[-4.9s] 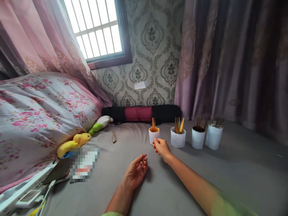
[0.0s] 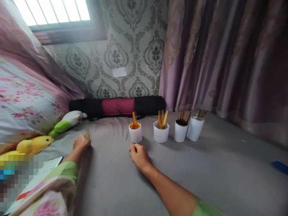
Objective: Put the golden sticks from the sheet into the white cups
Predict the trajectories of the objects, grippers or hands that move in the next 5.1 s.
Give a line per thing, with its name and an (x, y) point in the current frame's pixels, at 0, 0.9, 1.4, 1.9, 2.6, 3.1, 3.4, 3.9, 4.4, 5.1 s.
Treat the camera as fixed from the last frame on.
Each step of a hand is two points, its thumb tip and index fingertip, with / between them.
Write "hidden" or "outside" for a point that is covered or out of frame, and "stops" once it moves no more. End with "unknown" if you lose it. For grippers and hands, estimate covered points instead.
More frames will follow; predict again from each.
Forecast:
flat golden stick: hidden hidden (88, 134) (91, 135) (97, 137) (102, 140) (107, 141) (111, 145) (111, 146) (118, 144)

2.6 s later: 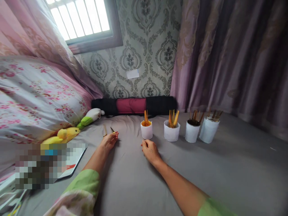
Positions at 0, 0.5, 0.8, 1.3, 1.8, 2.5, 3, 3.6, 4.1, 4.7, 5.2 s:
flat golden stick: (113, 131) (118, 134) (122, 134) (126, 138) (126, 139) (132, 138) (138, 140) (139, 142) (140, 142) (142, 140) (143, 144)
left hand: (117, 135)/(117, 132) (122, 138)/(123, 135) (126, 140)/(127, 137) (132, 148)/(133, 145) (132, 152)/(134, 149) (134, 157)/(137, 151) (136, 161)/(141, 155) (139, 161)/(142, 161) (139, 159)/(141, 157) (137, 160)/(138, 155) (138, 162)/(139, 157)
right hand: (143, 141)/(141, 146) (143, 141)/(141, 145) (143, 141)/(141, 145) (143, 141)/(141, 146) (142, 142)/(140, 146) (139, 140)/(137, 144) (140, 137)/(138, 143) (138, 139)/(139, 144) (138, 140)/(139, 145) (140, 139)/(140, 142) (147, 128)/(147, 131)

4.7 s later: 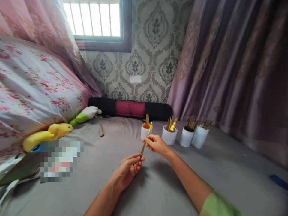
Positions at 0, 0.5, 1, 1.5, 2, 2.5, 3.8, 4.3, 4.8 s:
flat golden stick: (146, 140) (147, 144) (149, 144) (148, 144) (154, 135) (158, 122) (150, 121) stops
left hand: (142, 158)/(142, 154) (142, 160)/(142, 156) (143, 160)/(142, 157) (140, 158)/(141, 157) (136, 156)/(137, 155) stops
right hand: (145, 138)/(144, 142) (152, 129)/(150, 132) (158, 125)/(157, 129) (158, 125)/(157, 129) (163, 118)/(162, 122) (168, 107)/(166, 111) (153, 109)/(152, 112) (152, 113)/(151, 116) (150, 115)/(149, 117)

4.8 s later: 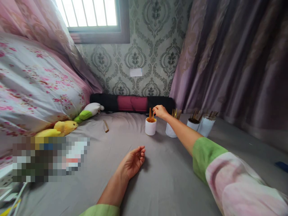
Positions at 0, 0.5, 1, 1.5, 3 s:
right hand: (154, 109)/(152, 111) (154, 110)/(152, 112) (155, 111)/(153, 113) (158, 111)/(156, 113) (145, 136)/(143, 140)

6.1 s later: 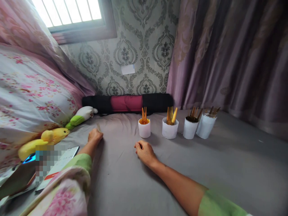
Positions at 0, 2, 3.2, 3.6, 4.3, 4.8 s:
flat golden stick: hidden (99, 130) (109, 141) (113, 146) (118, 152) (119, 148)
left hand: (102, 136)/(101, 134) (101, 130)/(102, 132) (116, 142)/(116, 139) (123, 147)/(124, 145) (131, 153)/(134, 150) (133, 156)/(136, 151)

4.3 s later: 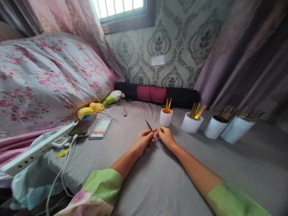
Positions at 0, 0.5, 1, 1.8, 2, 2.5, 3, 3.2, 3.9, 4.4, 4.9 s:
flat golden stick: (149, 126) (151, 123) (154, 123) (156, 125) (156, 124) (156, 123) (156, 122) (157, 120) (159, 124) (160, 122) (159, 121)
left hand: (155, 133)/(156, 132) (156, 135)/(158, 133) (156, 135)/(159, 133) (157, 139)/(162, 139) (158, 140)/(162, 141) (159, 139)/(160, 137) (157, 137)/(159, 136) (157, 137)/(158, 135) (155, 137)/(156, 134) (155, 137)/(156, 134) (153, 135)/(155, 133)
right hand: (157, 127)/(155, 131) (157, 126)/(155, 130) (158, 123)/(155, 127) (156, 124)/(156, 128) (154, 125)/(156, 128) (155, 126)/(155, 128) (156, 125)/(155, 126) (156, 125)/(155, 126) (157, 125)/(157, 127) (164, 114)/(162, 118) (168, 104)/(166, 108)

